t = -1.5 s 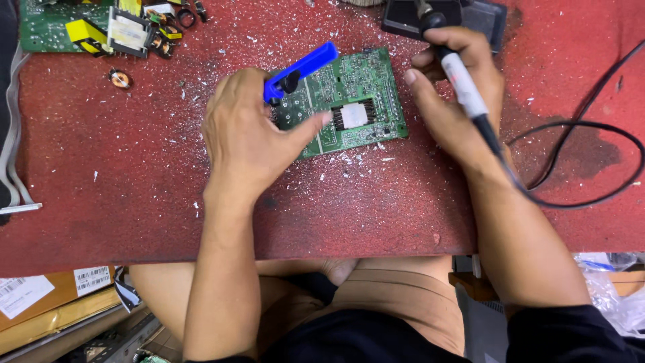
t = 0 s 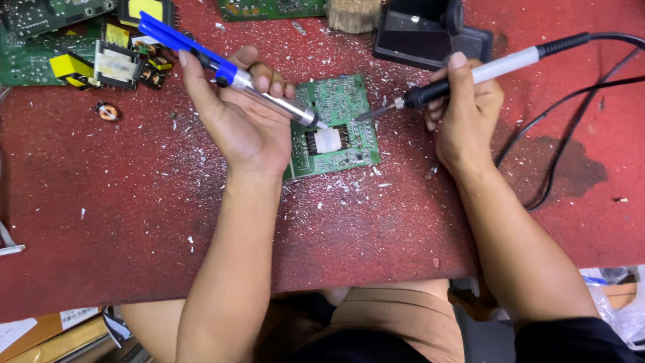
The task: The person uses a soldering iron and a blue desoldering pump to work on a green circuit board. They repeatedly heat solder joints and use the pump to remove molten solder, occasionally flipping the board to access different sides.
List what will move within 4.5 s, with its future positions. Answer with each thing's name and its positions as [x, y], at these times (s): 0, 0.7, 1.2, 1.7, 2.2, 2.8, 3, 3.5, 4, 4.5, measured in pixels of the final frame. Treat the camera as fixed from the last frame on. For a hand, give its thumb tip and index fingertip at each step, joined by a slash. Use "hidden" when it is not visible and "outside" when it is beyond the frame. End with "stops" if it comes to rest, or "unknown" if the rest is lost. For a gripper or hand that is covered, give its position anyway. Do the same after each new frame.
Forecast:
soldering iron with white and black handle: [472, 77] [466, 84] [464, 88] [457, 107] [459, 118] [452, 118] [453, 118] [460, 97] [454, 88] [453, 89]
blue and silver desoldering pump: [238, 79] [245, 77] [255, 78] [262, 79] [242, 76] [257, 78] [257, 79] [266, 81] stops
left hand: [184, 63]/[253, 59] [195, 62]/[265, 61] [206, 64]/[273, 62] [214, 66]/[281, 63] [186, 65]/[260, 57] [206, 65]/[274, 61] [207, 65]/[275, 61] [218, 66]/[286, 60] [218, 65]/[281, 61] [219, 66]/[287, 63]
right hand: [459, 56]/[437, 81] [451, 64]/[431, 87] [446, 69]/[428, 89] [430, 89]/[428, 102] [437, 98]/[430, 111] [430, 98]/[425, 110] [431, 99]/[426, 110] [438, 78]/[424, 98] [429, 72]/[419, 92] [426, 75]/[416, 92]

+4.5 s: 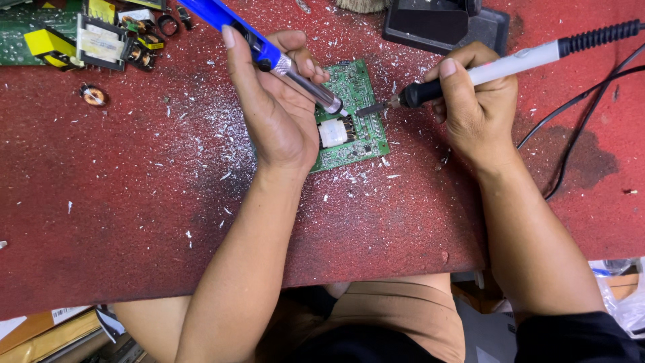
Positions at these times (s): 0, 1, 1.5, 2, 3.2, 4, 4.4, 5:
soldering iron with white and black handle: [475, 76] [468, 84] [455, 105] [444, 111] [525, 75] [453, 85] [486, 75] [467, 110]
blue and silver desoldering pump: [278, 63] [283, 52] [280, 54] [258, 49] [258, 135] [262, 158] [256, 152] [206, 14]
green circuit board with white transformer: [321, 118] [321, 118] [321, 118] [302, 121] [324, 145] [344, 150] [351, 150] [350, 146]
left hand: [224, 43]/[299, 42] [280, 45]/[302, 32] [279, 43]/[297, 25] [249, 40]/[275, 17] [306, 131]/[260, 131] [299, 178]/[273, 119] [314, 160]/[265, 141] outside
right hand: [446, 60]/[434, 79] [434, 74]/[431, 86] [425, 97]/[419, 95] [406, 118]/[406, 95] [499, 50]/[496, 45] [422, 81]/[429, 64] [461, 60]/[448, 67] [459, 96]/[445, 88]

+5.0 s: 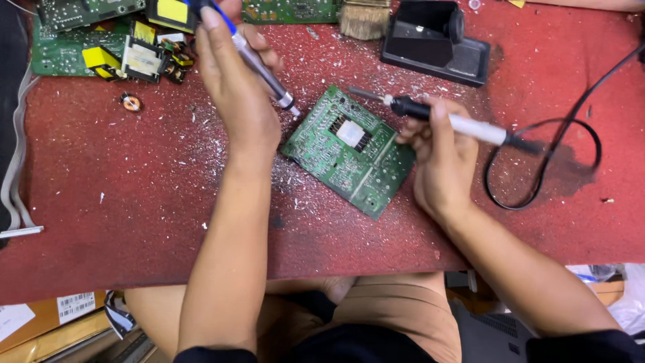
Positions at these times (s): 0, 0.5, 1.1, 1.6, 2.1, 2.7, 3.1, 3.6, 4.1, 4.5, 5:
soldering iron with white and black handle: [448, 121] [380, 185] [442, 180] [526, 115] [534, 111] [511, 129] [421, 174] [423, 146] [444, 132] [439, 132] [437, 133]
blue and silver desoldering pump: [237, 38] [156, 28] [144, 25] [155, 25] [173, 24] [209, 29] [180, 25] [236, 56] [246, 81] [253, 88] [261, 90]
green circuit board with white transformer: [349, 151] [346, 149] [371, 122] [418, 90] [428, 80] [407, 92] [363, 147] stops
left hand: [209, 22]/[237, 7] [160, 34]/[188, 23] [146, 35]/[178, 24] [160, 36]/[190, 24] [177, 33]/[205, 26] [213, 35]/[238, 28] [181, 31]/[206, 21] [216, 45]/[243, 23] [242, 71]/[252, 54] [248, 85]/[253, 62] [256, 84]/[263, 62]
right hand: [441, 109]/[430, 103] [342, 208]/[355, 164] [401, 154]/[409, 153] [494, 102]/[526, 90] [501, 94]/[538, 83] [478, 105]/[508, 105] [381, 198]/[388, 160] [405, 145]/[406, 119] [433, 121]/[415, 127] [425, 121]/[410, 126] [423, 122]/[407, 127]

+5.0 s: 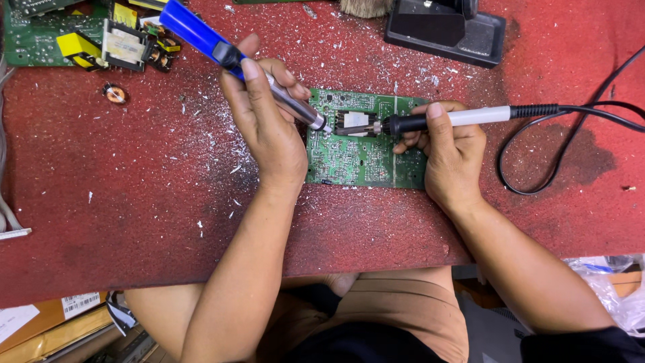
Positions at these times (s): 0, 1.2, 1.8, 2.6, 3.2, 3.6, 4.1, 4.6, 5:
soldering iron with white and black handle: [450, 119] [449, 126] [445, 136] [443, 137] [447, 134] [482, 128] [398, 144] [434, 141] [449, 137]
blue and silver desoldering pump: [254, 77] [257, 77] [258, 80] [216, 107] [238, 92] [283, 80] [287, 157] [352, 150] [351, 141]
left hand: [248, 70]/[255, 44] [252, 70]/[255, 46] [250, 71]/[254, 45] [178, 83]/[197, 45] [223, 72]/[241, 67] [302, 88]/[266, 37] [306, 156]/[287, 160] [356, 139]/[361, 149] [381, 152]/[355, 136]
right hand: [435, 108]/[417, 113] [430, 112]/[417, 119] [422, 123]/[417, 126] [421, 125]/[415, 126] [424, 120]/[417, 123] [470, 119]/[457, 98] [357, 164]/[364, 131] [389, 158]/[405, 126] [399, 160]/[425, 116]

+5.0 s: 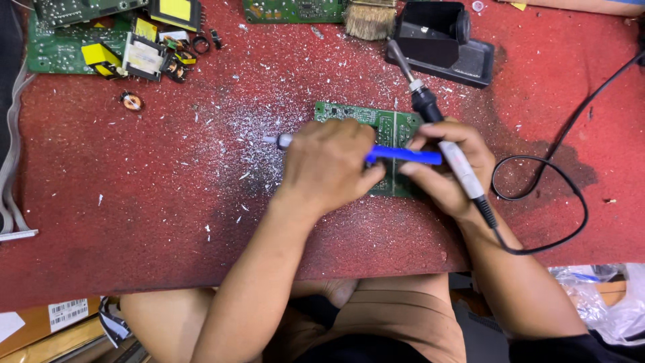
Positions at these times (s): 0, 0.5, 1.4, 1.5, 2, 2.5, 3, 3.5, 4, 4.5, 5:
soldering iron with white and black handle: [448, 149] [477, 132] [445, 139] [445, 139] [438, 156] [436, 156] [440, 149] [439, 157] [438, 171] [439, 173] [432, 173]
blue and silver desoldering pump: [358, 151] [232, 95] [265, 92] [266, 93] [271, 94] [274, 97] [276, 98] [277, 99] [278, 99] [272, 97] [272, 99]
left hand: [387, 162]/[362, 146] [174, 76]/[254, 95] [223, 70]/[285, 87] [224, 71]/[286, 86] [230, 72]/[291, 86] [236, 72]/[298, 80] [239, 73]/[299, 81] [243, 72]/[302, 82] [244, 72]/[302, 82] [237, 74]/[296, 83] [239, 74]/[298, 84]
right hand: [402, 169]/[427, 130] [466, 115]/[439, 119] [425, 124]/[417, 131] [424, 125]/[418, 131] [412, 146]/[415, 143] [415, 146]/[411, 142] [418, 137]/[411, 137] [419, 146]/[410, 146] [414, 156]/[406, 157] [418, 158]/[410, 155] [411, 161]/[403, 157]

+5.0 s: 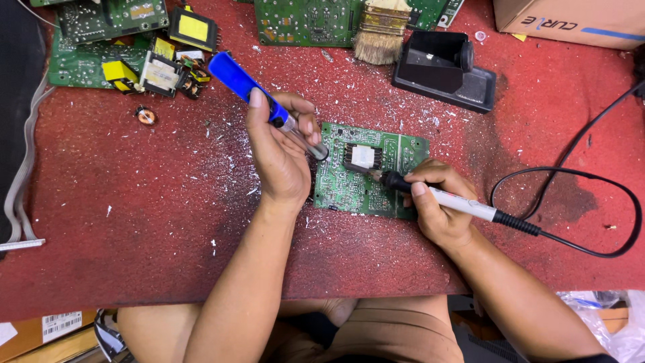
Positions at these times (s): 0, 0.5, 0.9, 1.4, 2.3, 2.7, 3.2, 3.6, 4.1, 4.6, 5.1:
soldering iron with white and black handle: [436, 196] [432, 198] [426, 207] [424, 210] [428, 203] [429, 203] [441, 193] [450, 189] [464, 172] [452, 169] [441, 180]
blue and silver desoldering pump: [284, 121] [284, 120] [286, 121] [286, 123] [285, 123] [279, 122] [297, 123] [321, 120] [310, 135] [337, 164] [356, 180]
left hand: [254, 98]/[309, 107] [259, 99]/[311, 111] [260, 101]/[313, 114] [261, 102]/[316, 113] [261, 100]/[315, 113] [243, 103]/[305, 109] [266, 103]/[324, 111] [334, 118]/[353, 109] [313, 128]/[318, 149] [367, 153]/[339, 185] [422, 202]/[364, 190]
right hand: [415, 183]/[408, 179] [407, 186]/[404, 182] [396, 193]/[400, 189] [397, 196]/[404, 189] [403, 189]/[409, 181] [403, 188]/[409, 180] [417, 183]/[417, 182] [427, 175]/[427, 171] [451, 163]/[439, 143] [406, 181]/[430, 141] [395, 194]/[421, 163]

